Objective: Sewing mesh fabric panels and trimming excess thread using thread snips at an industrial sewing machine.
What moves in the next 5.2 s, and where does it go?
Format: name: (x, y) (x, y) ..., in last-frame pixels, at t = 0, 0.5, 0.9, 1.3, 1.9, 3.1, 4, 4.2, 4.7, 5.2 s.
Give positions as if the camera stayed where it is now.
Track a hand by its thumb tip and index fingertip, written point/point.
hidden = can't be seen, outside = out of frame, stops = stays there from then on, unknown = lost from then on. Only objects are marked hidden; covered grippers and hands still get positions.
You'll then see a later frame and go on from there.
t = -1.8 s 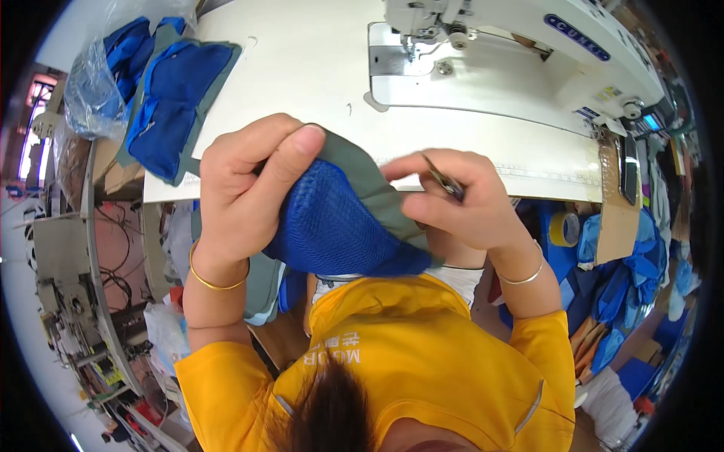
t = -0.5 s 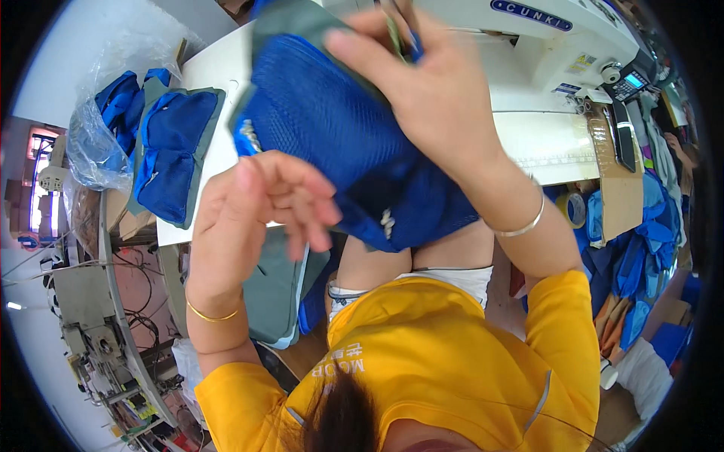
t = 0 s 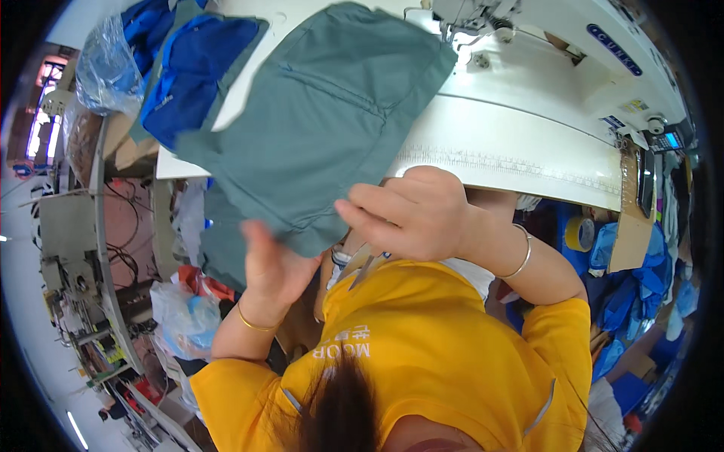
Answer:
green and blue mesh fabric panel: (322, 124) (316, 155) (302, 151) (284, 151) (286, 150) (307, 147) stops
thread snips: (364, 262) (385, 287) (371, 280) (356, 214) (360, 214) (373, 211) (376, 211) (376, 210) (373, 206) (382, 207)
left hand: (223, 232)/(292, 171) (352, 249)/(333, 210) (343, 232)/(321, 194) (329, 230)/(296, 191) (332, 230)/(304, 196) (345, 231)/(319, 184) (336, 225)/(313, 188) (336, 225)/(315, 190) (338, 222)/(311, 183) (345, 227)/(316, 183)
right hand: (371, 224)/(352, 210) (390, 244)/(378, 232) (382, 239)/(363, 221) (377, 226)/(358, 180) (386, 229)/(365, 184) (390, 221)/(379, 187) (393, 221)/(383, 187) (392, 225)/(390, 189) (385, 221)/(385, 186) (381, 221)/(387, 188)

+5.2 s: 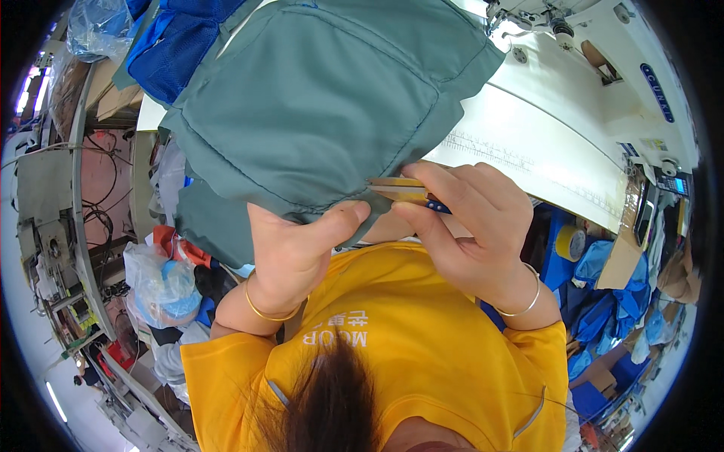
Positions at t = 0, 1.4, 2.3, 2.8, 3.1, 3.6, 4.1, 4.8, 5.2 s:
green and blue mesh fabric panel: (328, 104) (350, 98) (416, 88) (435, 128) (442, 138) (442, 136) (442, 137) (441, 146) (444, 147)
thread snips: (407, 191) (413, 233) (464, 159) (450, 191) (432, 209) (419, 205) (409, 219) (409, 232) (409, 232)
left hand: (361, 210)/(332, 152) (364, 200)/(336, 129) (303, 153)/(311, 177) (345, 135)/(347, 143) (369, 159)/(369, 165) (331, 142)/(333, 149) (351, 169)/(347, 169) (380, 188)/(375, 188) (387, 184)/(380, 186)
right hand: (402, 207)/(418, 170) (416, 216)/(418, 177) (425, 171)/(426, 150) (404, 190)/(403, 173) (427, 229)/(445, 184) (434, 225)/(446, 183) (434, 238)/(439, 197) (430, 255)/(436, 214) (429, 251)/(444, 220)

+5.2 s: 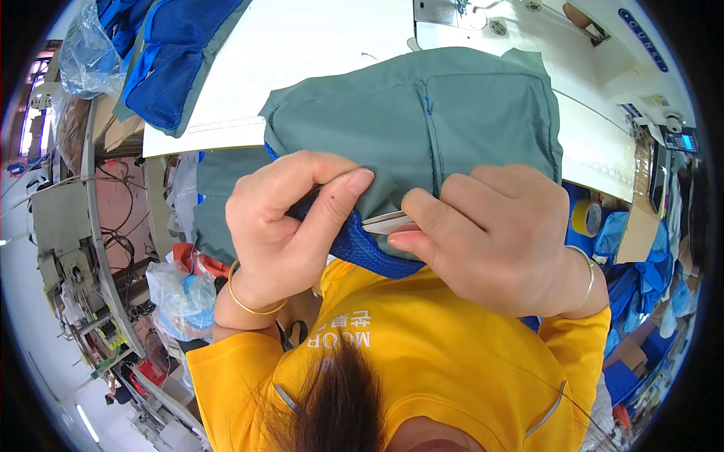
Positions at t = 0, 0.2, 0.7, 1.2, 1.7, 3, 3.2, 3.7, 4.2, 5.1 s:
green and blue mesh fabric panel: (413, 133) (414, 133) (418, 134) (424, 128) (437, 106) (466, 103) (481, 93) (499, 82) (498, 81) (508, 109)
thread snips: (391, 223) (393, 219) (391, 228) (435, 196) (435, 173) (503, 131) (491, 138) (487, 124) (480, 125) (343, 169)
left hand: (360, 178)/(354, 181) (358, 171)/(350, 175) (364, 179)/(355, 184) (365, 189)/(360, 189) (369, 203)/(326, 180) (410, 138)/(399, 127) (417, 125)/(408, 117) (432, 129)/(423, 120) (436, 131)/(426, 123) (349, 136)/(340, 98)
right hand: (416, 239)/(423, 206) (419, 237)/(425, 205) (414, 244)/(420, 208) (404, 212)/(428, 188) (382, 190)/(407, 194) (458, 137)/(472, 121) (505, 168)/(537, 117) (511, 150)/(534, 114) (508, 147)/(516, 117) (384, 153)/(397, 152)

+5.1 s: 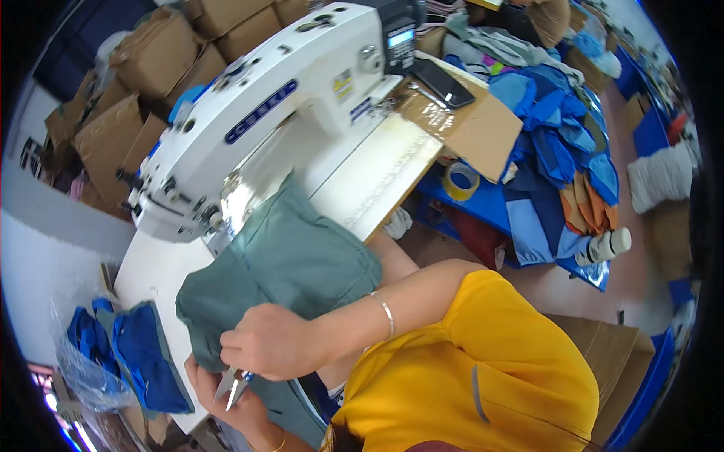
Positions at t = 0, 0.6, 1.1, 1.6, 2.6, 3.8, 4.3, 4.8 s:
green and blue mesh fabric panel: (277, 271) (250, 257) (242, 279) (234, 282) (232, 274) (235, 294) (257, 287) (254, 301)
thread snips: (235, 383) (237, 304) (253, 327) (249, 322) (234, 315) (247, 281) (277, 341) (307, 390)
left hand: (229, 368)/(215, 356) (227, 342)/(232, 345) (229, 337)/(233, 338) (232, 335)/(233, 333) (239, 329)/(236, 327) (235, 330)/(227, 333) (257, 364)/(270, 353) (248, 368)/(247, 349)
right hand: (246, 362)/(247, 359) (229, 321)/(221, 298) (280, 350)/(242, 311) (275, 318)/(235, 305) (258, 307)/(231, 299) (238, 315)/(249, 305) (289, 360)/(287, 355) (295, 362)/(269, 361)

